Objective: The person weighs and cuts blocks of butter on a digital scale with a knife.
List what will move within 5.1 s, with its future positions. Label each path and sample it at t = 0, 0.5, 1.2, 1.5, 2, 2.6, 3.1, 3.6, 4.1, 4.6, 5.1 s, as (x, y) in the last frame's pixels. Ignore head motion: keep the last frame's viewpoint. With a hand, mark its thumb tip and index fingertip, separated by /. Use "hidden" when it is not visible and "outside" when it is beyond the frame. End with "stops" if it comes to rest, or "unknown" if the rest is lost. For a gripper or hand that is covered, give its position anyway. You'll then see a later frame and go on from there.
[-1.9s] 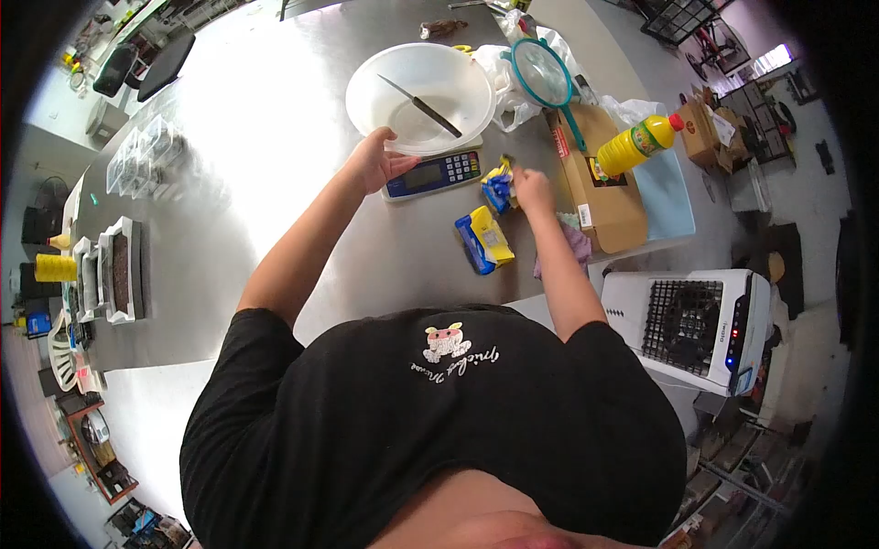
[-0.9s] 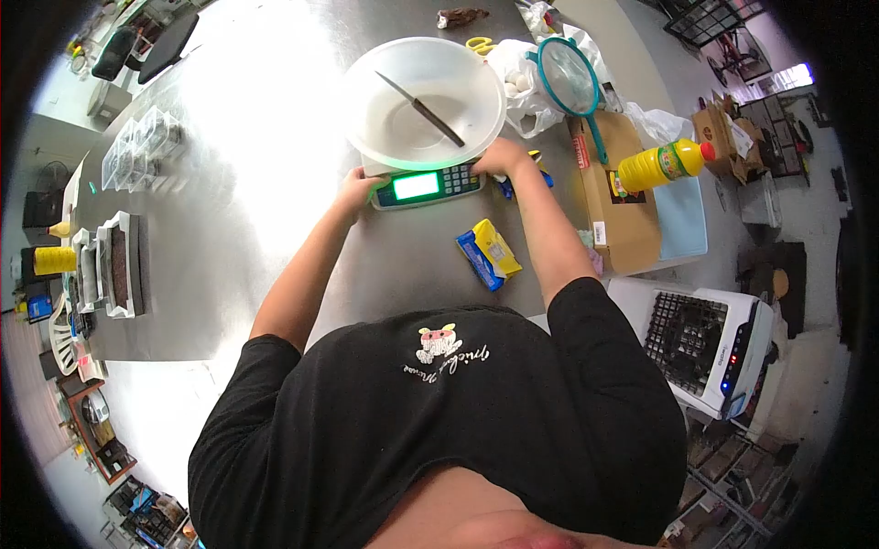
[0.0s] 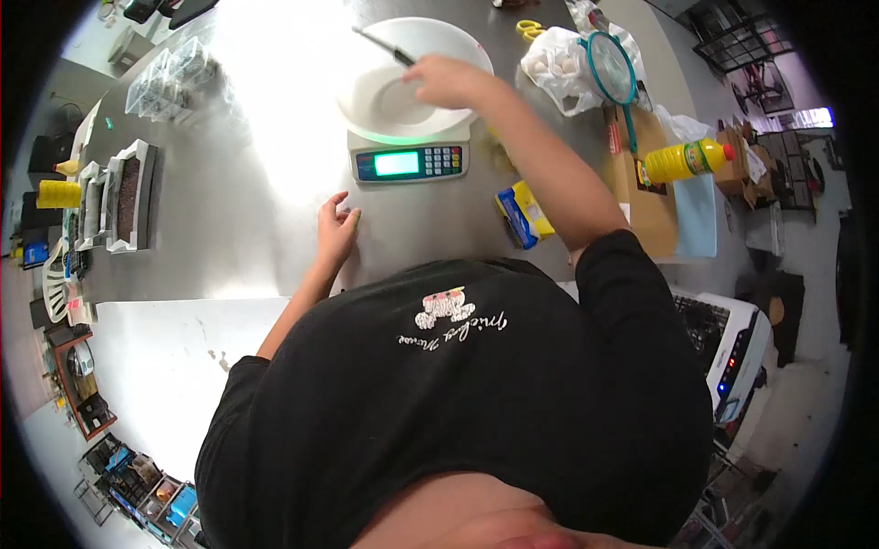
dark-handled knife: (396, 54) (593, 164) (577, 179) stops
blue and yellow butter wrapper: (568, 147) (568, 147) (525, 151) (514, 163) (527, 161) (554, 162) (579, 165) (522, 144) (405, 108) (387, 8) (409, 20)
small yellow butter block: hidden hidden hidden hidden (500, 155) (522, 161) (513, 148) (502, 134) (414, 104) (397, 31) (410, 30)
left hand: (359, 215)/(349, 201) (460, 214)/(466, 196) (531, 168)/(530, 163) (529, 195)/(536, 190) (509, 202)/(519, 198) (540, 185)/(538, 180) (550, 184)/(551, 173) (459, 161)/(487, 154) (313, 73)/(359, 76) (304, 34)/(339, 36) (324, 15)/(353, 15)
right hand: (425, 91)/(409, 86) (594, 191)/(586, 171) (542, 153)/(538, 139) (528, 157)/(526, 149) (560, 140)/(557, 136) (617, 167)/(612, 161) (645, 154)/(635, 148) (588, 150)/(583, 141) (414, 40)/(417, 38) outside outside

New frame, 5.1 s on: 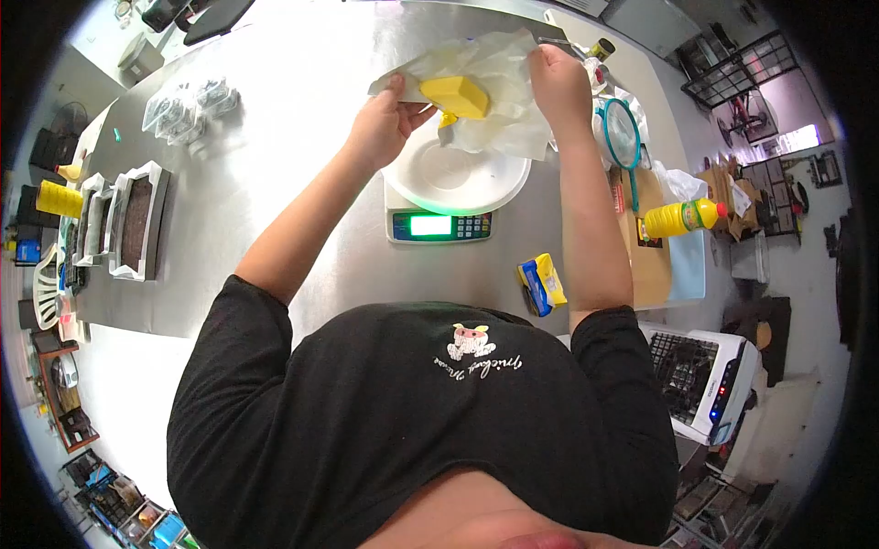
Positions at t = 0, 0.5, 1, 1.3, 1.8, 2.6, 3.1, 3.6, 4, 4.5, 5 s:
blue and yellow butter wrapper: (468, 93) (469, 99) (470, 103) (470, 95) (473, 83) (477, 79) (279, 140) (309, 174) stops
small yellow butter block: (455, 96) (447, 113) (426, 139) (428, 147) (437, 150) (459, 153) stops
left hand: (394, 77)/(417, 80) (404, 70)/(427, 75) (412, 77)/(433, 80) (424, 89)/(438, 96) (428, 87)/(439, 97) (403, 52)/(410, 44) (261, 167)/(270, 158) (288, 208)/(269, 233) (489, 295)/(494, 271) (539, 295)/(545, 276) (540, 301)/(537, 286)
right hand: (534, 53)/(532, 64) (526, 80)/(528, 90) (520, 77)/(525, 84) (529, 63)/(530, 63) (537, 45)/(535, 44) (578, 62)/(580, 45) (564, 274)/(576, 247) (532, 312)/(560, 277) (554, 285)/(559, 269) (568, 283)/(556, 266) (563, 287)/(551, 276)

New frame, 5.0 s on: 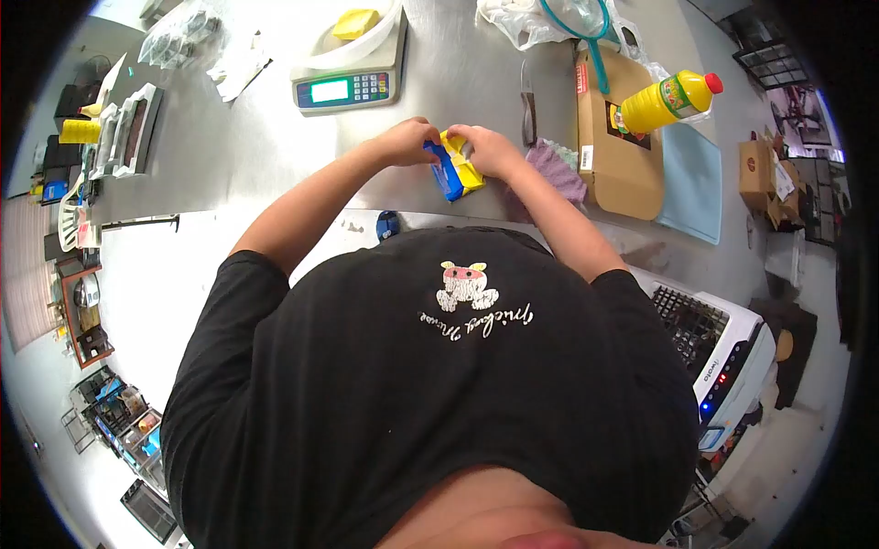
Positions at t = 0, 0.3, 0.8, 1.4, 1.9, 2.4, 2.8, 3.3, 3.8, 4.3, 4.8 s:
dark-handled knife: (527, 100) (527, 100) (527, 100) (527, 100) (527, 100) (527, 100) (527, 100) (527, 100) (528, 98) (503, 102) (424, 144)
blue and yellow butter wrapper: (453, 166) (455, 167) (450, 167) (445, 170) (443, 169) (437, 165) (439, 165) (434, 163) (412, 151) (404, 147) (401, 144)
large yellow butter block: hidden hidden (449, 168) (444, 169) (439, 162) (437, 161) (437, 161) (433, 165) (403, 151) stops
left hand: (433, 162)/(435, 147) (432, 165)/(435, 156) (415, 167)/(420, 161) (422, 170)/(412, 155) (407, 153)/(404, 151) (389, 150)/(388, 135) (403, 142)/(409, 131) (382, 137)/(389, 135) (375, 118)/(377, 123) (394, 181)/(356, 150) (363, 144)/(352, 126)
right hand: (469, 150)/(451, 135) (471, 149)/(451, 134) (483, 148)/(460, 131) (458, 151)/(452, 144) (457, 140)/(459, 139) (481, 142)/(486, 134) (471, 117)/(469, 115) (482, 120)/(478, 124) (528, 124)/(548, 106) (523, 130)/(518, 115) (446, 148)/(450, 143)

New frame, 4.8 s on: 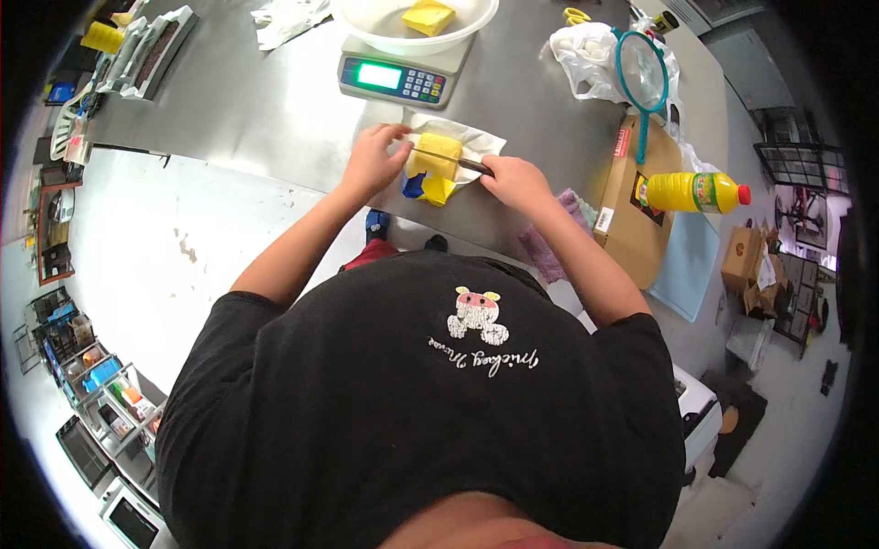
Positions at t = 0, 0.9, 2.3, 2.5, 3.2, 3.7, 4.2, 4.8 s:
dark-handled knife: (463, 163) (460, 165) (457, 161) (454, 161) (452, 161) (452, 151) (464, 141) (511, 136)
blue and yellow butter wrapper: (444, 159) (436, 158) (436, 158) (436, 158) (436, 158) (436, 158) (436, 146) (437, 141)
yellow butter chunk: hidden hidden hidden hidden hidden (433, 136) (441, 118) (442, 116)
left hand: (406, 146)/(399, 124) (406, 155)/(400, 157) (405, 155)/(398, 158) (407, 154)/(397, 155) (407, 155)/(397, 155) (406, 148)/(392, 152) (406, 170)/(390, 139) (411, 160)/(399, 126)
right hand: (487, 177)/(491, 173) (483, 181)/(488, 176) (492, 175)/(493, 165) (484, 179)/(483, 167) (483, 181)/(477, 168) (482, 173)/(471, 159) (492, 163)/(487, 147) (540, 160)/(535, 146)

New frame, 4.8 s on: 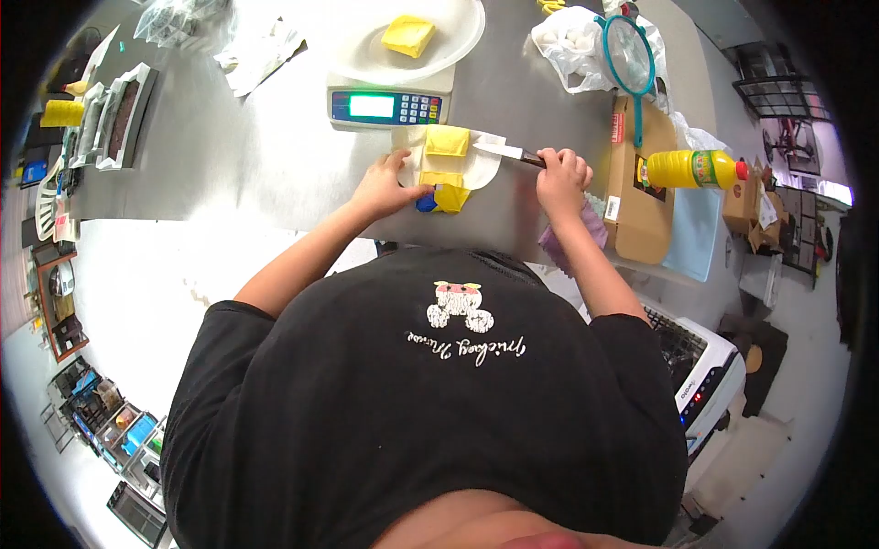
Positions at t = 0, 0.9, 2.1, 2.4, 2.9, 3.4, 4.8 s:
dark-handled knife: (521, 155) (485, 154) (486, 178) (483, 174) (475, 167) (468, 165) (516, 117)
blue and yellow butter wrapper: (445, 166) (430, 169) (437, 184) (435, 185) (437, 182) (431, 180) (425, 183)
yellow butter chunk: (446, 141) (435, 154) (443, 171) (438, 163) (430, 156) (432, 152) (372, 52)
left hand: (425, 192)/(404, 157) (416, 163)/(410, 149) (426, 180)/(426, 164) (423, 178)/(421, 163) (418, 169)/(415, 154) (416, 161)/(409, 149) (294, 118)/(295, 113)
right hand: (549, 170)/(542, 157) (511, 167)/(504, 152) (512, 190)/(505, 174) (509, 185)/(501, 171) (501, 180)/(494, 165) (494, 178)/(487, 163) (541, 150)/(533, 130)

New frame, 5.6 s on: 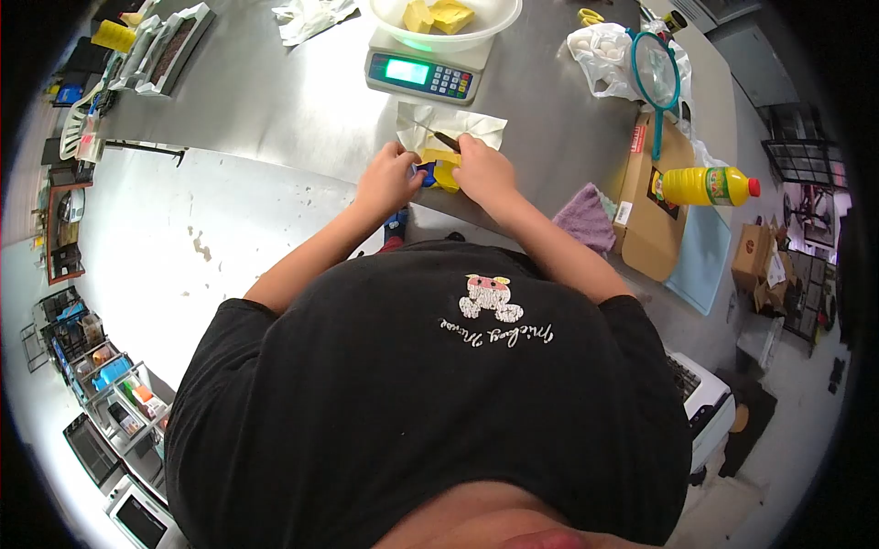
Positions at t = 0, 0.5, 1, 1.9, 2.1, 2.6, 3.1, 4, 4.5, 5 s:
dark-handled knife: (441, 137) (456, 154) (512, 175) (485, 171) (482, 165) (478, 177) (477, 178) (477, 180) (478, 176) (508, 168)
blue and yellow butter wrapper: (446, 144) (451, 148) (457, 148) (460, 157) stops
left hand: (423, 174)/(419, 164) (411, 181)/(411, 175) (396, 177)/(397, 169) (396, 185)/(398, 176) (393, 174)/(397, 153) (428, 160)/(419, 160) (427, 163)/(417, 163) (428, 165)/(419, 164) (428, 157)/(419, 157) (426, 152)/(420, 153)
right hand: (460, 164)/(464, 153) (485, 165)/(480, 158) (521, 187)/(520, 173) (507, 192)/(500, 179) (518, 182)/(505, 174) (508, 191)/(501, 187) (505, 188)/(503, 187) (504, 190)/(500, 179) (507, 196)/(497, 176) (548, 180)/(537, 170)

